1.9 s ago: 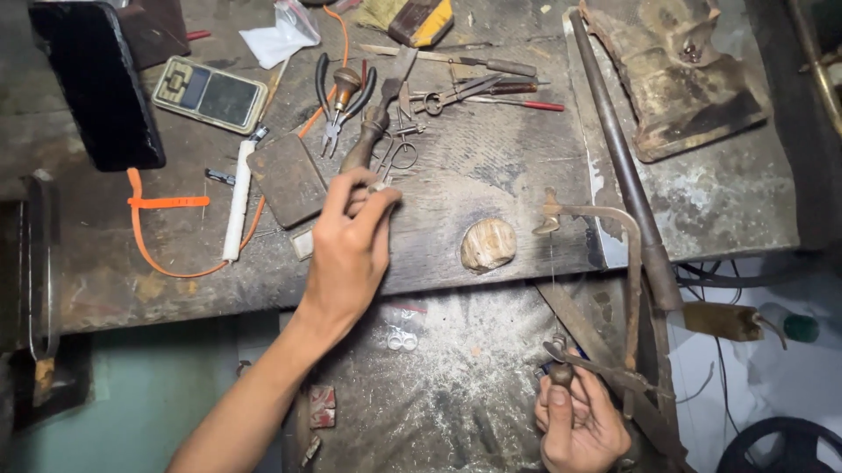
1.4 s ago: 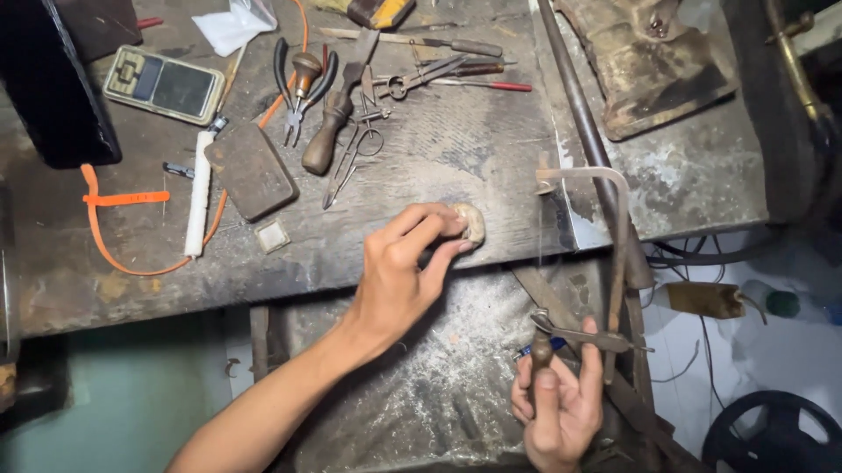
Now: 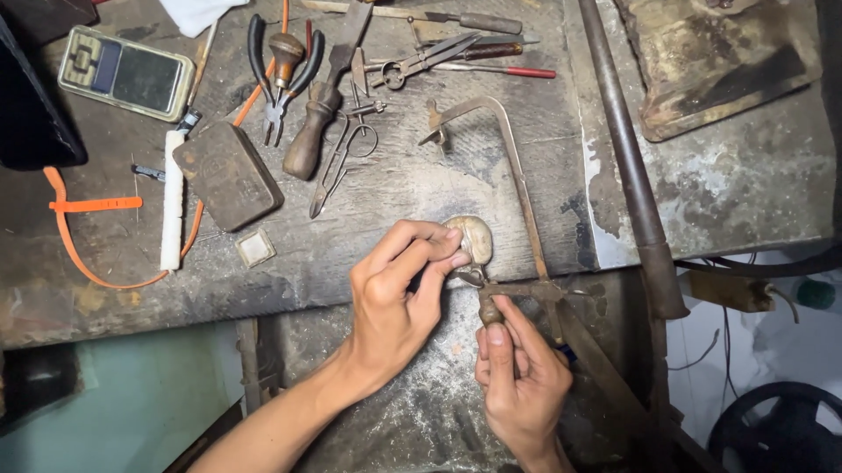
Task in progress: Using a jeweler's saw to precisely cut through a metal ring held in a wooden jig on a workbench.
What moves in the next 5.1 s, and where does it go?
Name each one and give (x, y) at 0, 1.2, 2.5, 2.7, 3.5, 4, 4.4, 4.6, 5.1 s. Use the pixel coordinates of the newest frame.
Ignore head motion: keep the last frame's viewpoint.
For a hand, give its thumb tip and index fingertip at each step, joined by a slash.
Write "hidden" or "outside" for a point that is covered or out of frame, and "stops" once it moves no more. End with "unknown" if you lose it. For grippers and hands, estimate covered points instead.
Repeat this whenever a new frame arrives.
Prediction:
jeweler's saw with wooden handle: (530, 219) (569, 274) (538, 270) (549, 286) (539, 262) (537, 260) (537, 265) (543, 280) (540, 281)
right hand: (491, 333)/(497, 299) (524, 380)/(535, 355) (507, 379)/(516, 352) (516, 384)/(519, 364) (509, 367)/(517, 339) (508, 366)/(515, 339) (510, 372)/(516, 344) (514, 383)/(520, 356) (521, 387)/(522, 360)

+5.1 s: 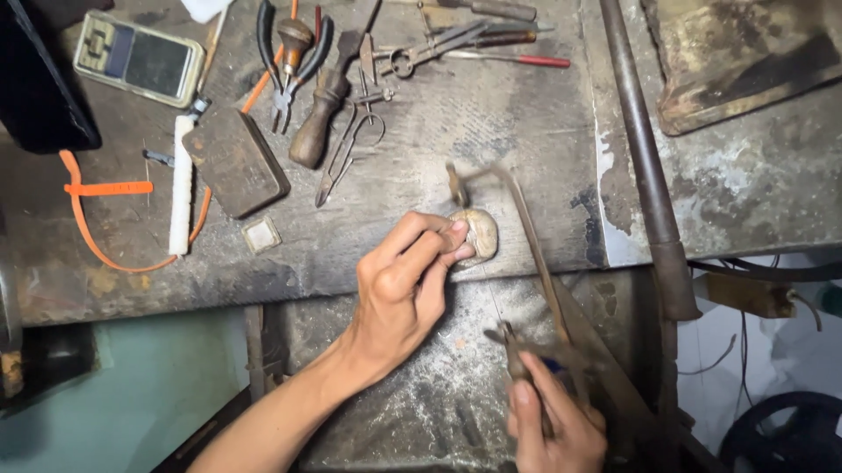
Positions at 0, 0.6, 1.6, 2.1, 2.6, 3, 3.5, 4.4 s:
jeweler's saw with wooden handle: (546, 279) (558, 272) (548, 276) (538, 284) (547, 258) (539, 257) (545, 282) (542, 286)
left hand: (457, 241)/(460, 249) (461, 243)/(459, 251) (460, 243)/(461, 256) (462, 243)/(462, 252) (466, 245)/(468, 237) stops
right hand: (522, 386)/(526, 358) (529, 380)/(536, 351) (519, 378)/(524, 349) (510, 386)/(513, 358) (518, 371)/(526, 339) (511, 371)/(518, 336) (517, 394)/(526, 363) (513, 392)/(520, 365)

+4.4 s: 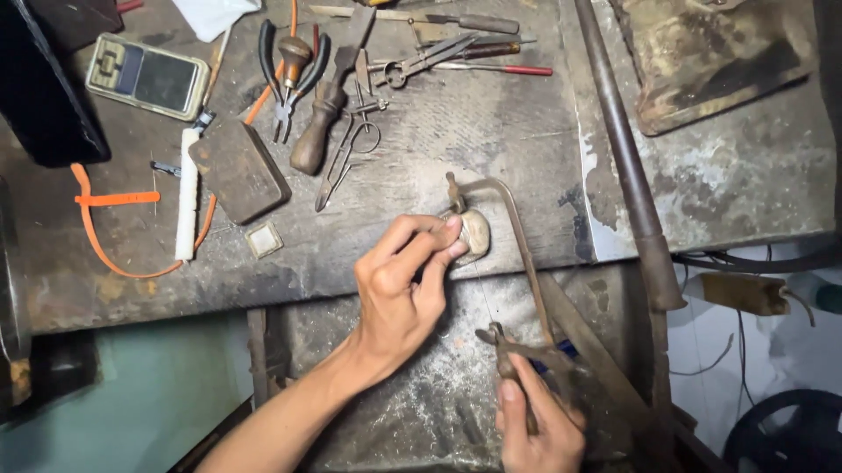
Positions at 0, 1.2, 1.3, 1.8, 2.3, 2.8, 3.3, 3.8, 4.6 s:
jeweler's saw with wooden handle: (534, 282) (532, 262) (530, 262) (528, 274) (581, 271) (589, 264) (589, 262) (618, 262) (620, 353)
left hand: (455, 240)/(459, 233) (454, 239)/(457, 230) (449, 238)/(457, 231) (452, 238)/(456, 232) (452, 238)/(458, 230) (454, 241)/(455, 233) (453, 242)/(455, 234) (391, 252)/(398, 216) (228, 318)/(213, 307)
right hand: (509, 386)/(516, 359) (507, 370)/(516, 339) (507, 369)/(514, 338) (505, 378)/(512, 350) (532, 375)/(542, 351) (536, 372)/(548, 345) (538, 371)/(550, 344) (549, 385)/(560, 354) (523, 448)/(568, 395)

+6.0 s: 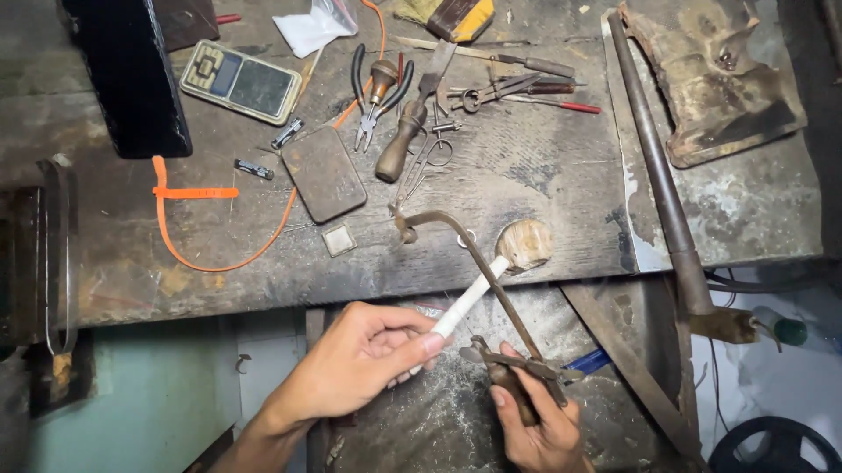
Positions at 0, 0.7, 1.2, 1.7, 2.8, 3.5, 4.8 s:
jeweler's saw with wooden handle: (500, 294) (619, 294) (642, 277) (578, 241) (579, 261) (572, 248) (574, 250)
silver metal ring: (466, 239) (466, 239) (527, 244) stops
white wax stick: (460, 309) (277, 156) (289, 158) stops
left hand: (441, 344)/(447, 353) (282, 185)/(260, 156) (537, 249)/(540, 233) (539, 241)/(539, 230) (536, 241)/(530, 249) stops
right hand: (496, 394)/(511, 361) (559, 391)/(584, 362) (579, 384)/(625, 331) (562, 340)/(567, 312) (565, 363)/(569, 332) (557, 350)/(563, 317) (560, 352)/(567, 318)

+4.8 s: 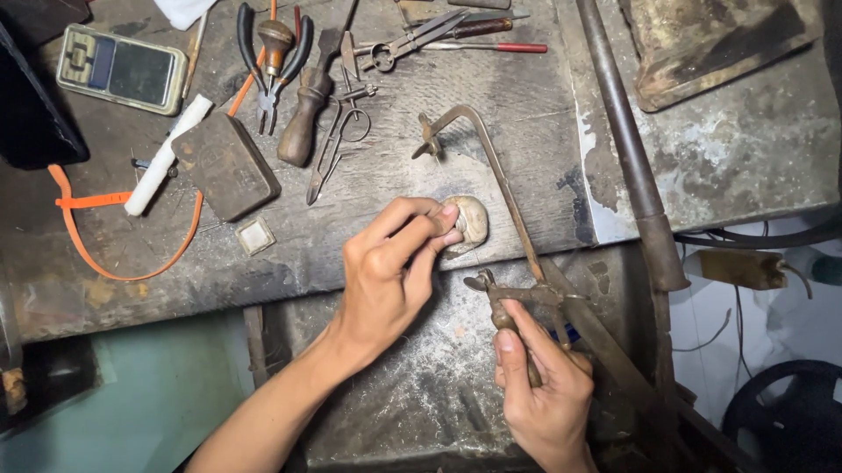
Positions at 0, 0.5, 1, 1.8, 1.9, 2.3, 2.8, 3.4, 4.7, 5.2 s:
jeweler's saw with wooden handle: (518, 223) (519, 243) (517, 224) (527, 262) (546, 257) (524, 227) (528, 250) (522, 258) (518, 253) (636, 234)
left hand: (444, 227)/(447, 238) (448, 227)/(451, 231) (453, 226)/(451, 234) (452, 229)/(449, 239) (453, 227)/(453, 226) (454, 227)/(454, 227) (448, 225)/(455, 217) (449, 227)/(450, 234) (451, 225)/(452, 232) (447, 235)/(448, 218)
right hand: (502, 340)/(510, 302) (505, 360)/(510, 323) (501, 339)/(507, 301) (506, 373)/(511, 345) (509, 376)/(518, 348) (501, 342)/(510, 306) (505, 365)/(512, 333) (498, 371)/(505, 337) (489, 364)/(497, 333) (542, 355)/(561, 312)

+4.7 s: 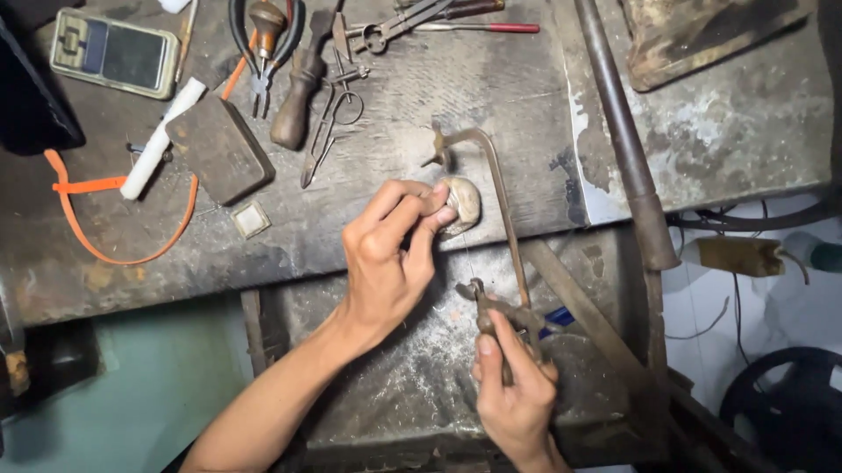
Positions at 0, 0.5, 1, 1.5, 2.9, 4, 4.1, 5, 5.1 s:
jeweler's saw with wooden handle: (510, 236) (626, 214) (597, 128) (561, 108) (621, 251) (481, 264) (481, 263) (488, 268) (494, 270)
silver metal ring: (449, 202) (444, 206) (432, 227) (433, 230) (377, 216) (377, 216) (377, 216) (377, 216) hidden
white wax stick: (160, 138) (160, 138) (160, 138) (160, 138) (160, 138) (407, 315) (403, 315) (413, 321) (417, 323)
left hand: (441, 205)/(443, 212) (438, 215)/(439, 199) (425, 243)/(402, 183) (419, 244)/(392, 181) (272, 240)/(247, 203) (389, 343)/(404, 346) (383, 345)/(398, 348) (393, 350)/(415, 348) (394, 351)/(416, 349)
right hand: (482, 346)/(490, 315) (534, 335)/(551, 293) (491, 259)/(531, 207) (449, 241)/(487, 188) (525, 346)/(552, 326) (471, 361)/(484, 340) (474, 361)/(486, 341) (465, 370)/(480, 349) (467, 370)/(481, 350)

